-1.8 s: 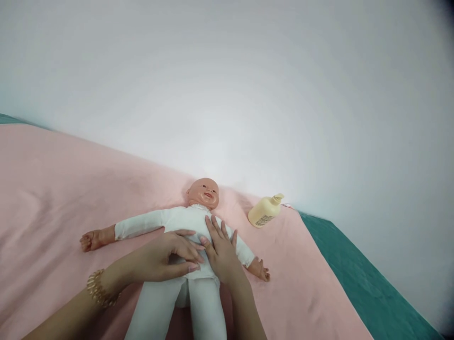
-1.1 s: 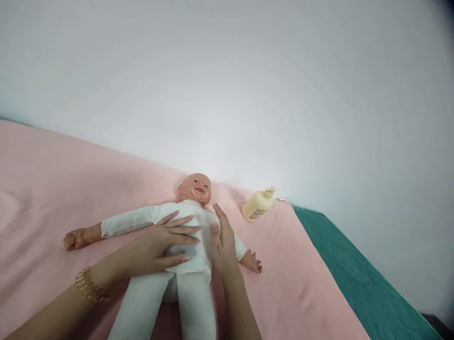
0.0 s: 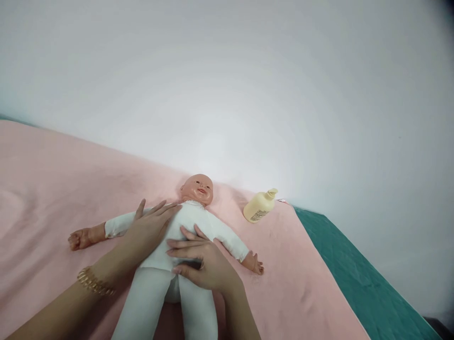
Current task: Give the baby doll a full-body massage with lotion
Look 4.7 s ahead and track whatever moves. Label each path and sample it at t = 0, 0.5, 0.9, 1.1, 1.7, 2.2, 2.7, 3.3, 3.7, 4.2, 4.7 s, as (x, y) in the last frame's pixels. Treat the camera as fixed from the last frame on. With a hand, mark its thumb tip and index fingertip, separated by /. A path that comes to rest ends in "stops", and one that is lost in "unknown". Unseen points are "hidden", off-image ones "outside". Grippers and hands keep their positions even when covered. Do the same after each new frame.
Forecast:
left hand: (165, 220)/(181, 209) (166, 218)/(180, 209) (180, 227)/(188, 222) (195, 270)/(197, 269) (191, 264)/(206, 235) (177, 220)/(179, 205) (163, 217)/(170, 205) (166, 215)/(171, 204) (170, 214)/(175, 199) (188, 250)/(207, 249) (188, 236)/(196, 217)
right hand: (171, 269)/(161, 255) (185, 239)/(191, 215) (197, 229)/(205, 214) (206, 224)/(209, 213) (219, 219)/(224, 204) (213, 221)/(201, 221) (170, 268)/(161, 258) (193, 230)/(204, 214) (210, 226)/(213, 215) stops

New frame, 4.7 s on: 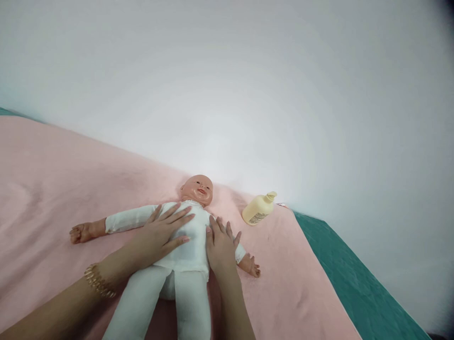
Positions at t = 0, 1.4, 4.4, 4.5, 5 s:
left hand: (186, 235)/(195, 216) (168, 216)/(175, 206) (117, 204)/(140, 189) (127, 202)/(142, 186) (172, 230)/(191, 227)
right hand: (209, 227)/(211, 217) (180, 243)/(180, 220) (254, 228)/(260, 215) (251, 225)/(257, 212) (213, 249)/(211, 225)

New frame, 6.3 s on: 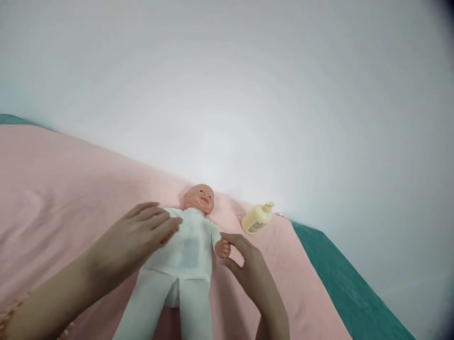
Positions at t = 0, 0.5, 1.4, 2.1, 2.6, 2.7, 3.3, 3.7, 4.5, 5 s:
left hand: (162, 231)/(171, 238) (93, 215)/(94, 217) unknown
right hand: (226, 258)/(219, 239) (257, 260)/(254, 243) (258, 261)/(256, 249) (206, 265)/(199, 236) (201, 265)/(187, 244) (201, 265)/(190, 243) (257, 258)/(250, 239) (258, 280)/(252, 264) (261, 269)/(254, 248) (234, 247)/(230, 227)

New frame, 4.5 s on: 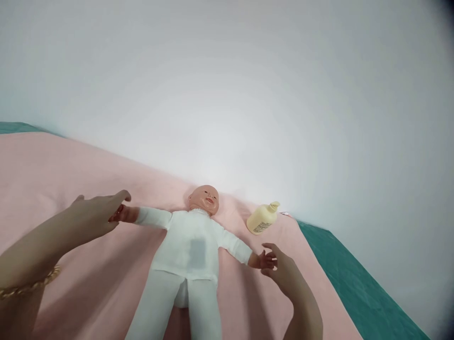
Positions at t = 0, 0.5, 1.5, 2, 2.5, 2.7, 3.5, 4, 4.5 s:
right hand: (268, 270)/(260, 249) (241, 248)/(236, 228) (208, 270)/(195, 249) (246, 260)/(240, 234) (265, 283)/(258, 266) (263, 285)/(258, 267) (259, 257)/(256, 238) (213, 269)/(210, 243) (205, 272)/(208, 255)

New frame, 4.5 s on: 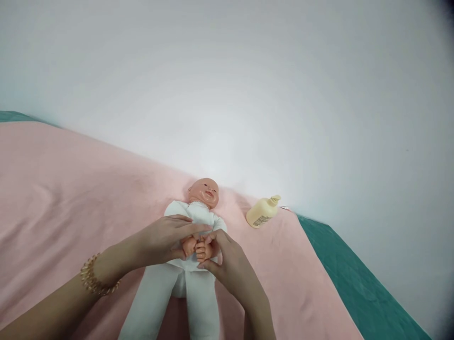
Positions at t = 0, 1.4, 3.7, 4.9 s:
left hand: (186, 248)/(210, 229) (108, 200)/(103, 205) (180, 244)/(191, 247) (105, 211)/(104, 214)
right hand: (203, 264)/(206, 248) (263, 272)/(254, 254) (196, 267)/(195, 231) (262, 266)/(259, 256)

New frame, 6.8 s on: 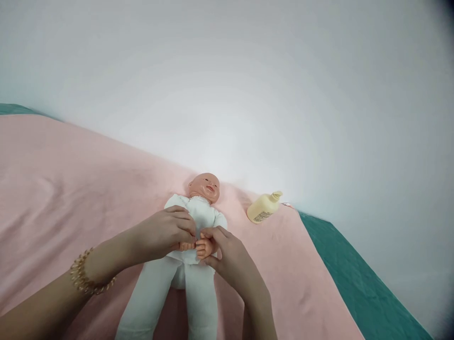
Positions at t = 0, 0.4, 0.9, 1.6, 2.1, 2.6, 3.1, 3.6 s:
left hand: (188, 238)/(193, 247) (185, 235)/(194, 244) (171, 208)/(180, 199) (121, 199)/(114, 199) (116, 196)/(119, 195) (143, 183)/(145, 176) (184, 225)/(190, 222) (181, 239)/(197, 234)
right hand: (204, 258)/(199, 239) (202, 255)/(197, 241) (241, 240)/(238, 216) (260, 251)/(258, 240) (262, 256)/(256, 246) (266, 251)/(260, 236) (225, 241)/(223, 220) (199, 256)/(197, 225)

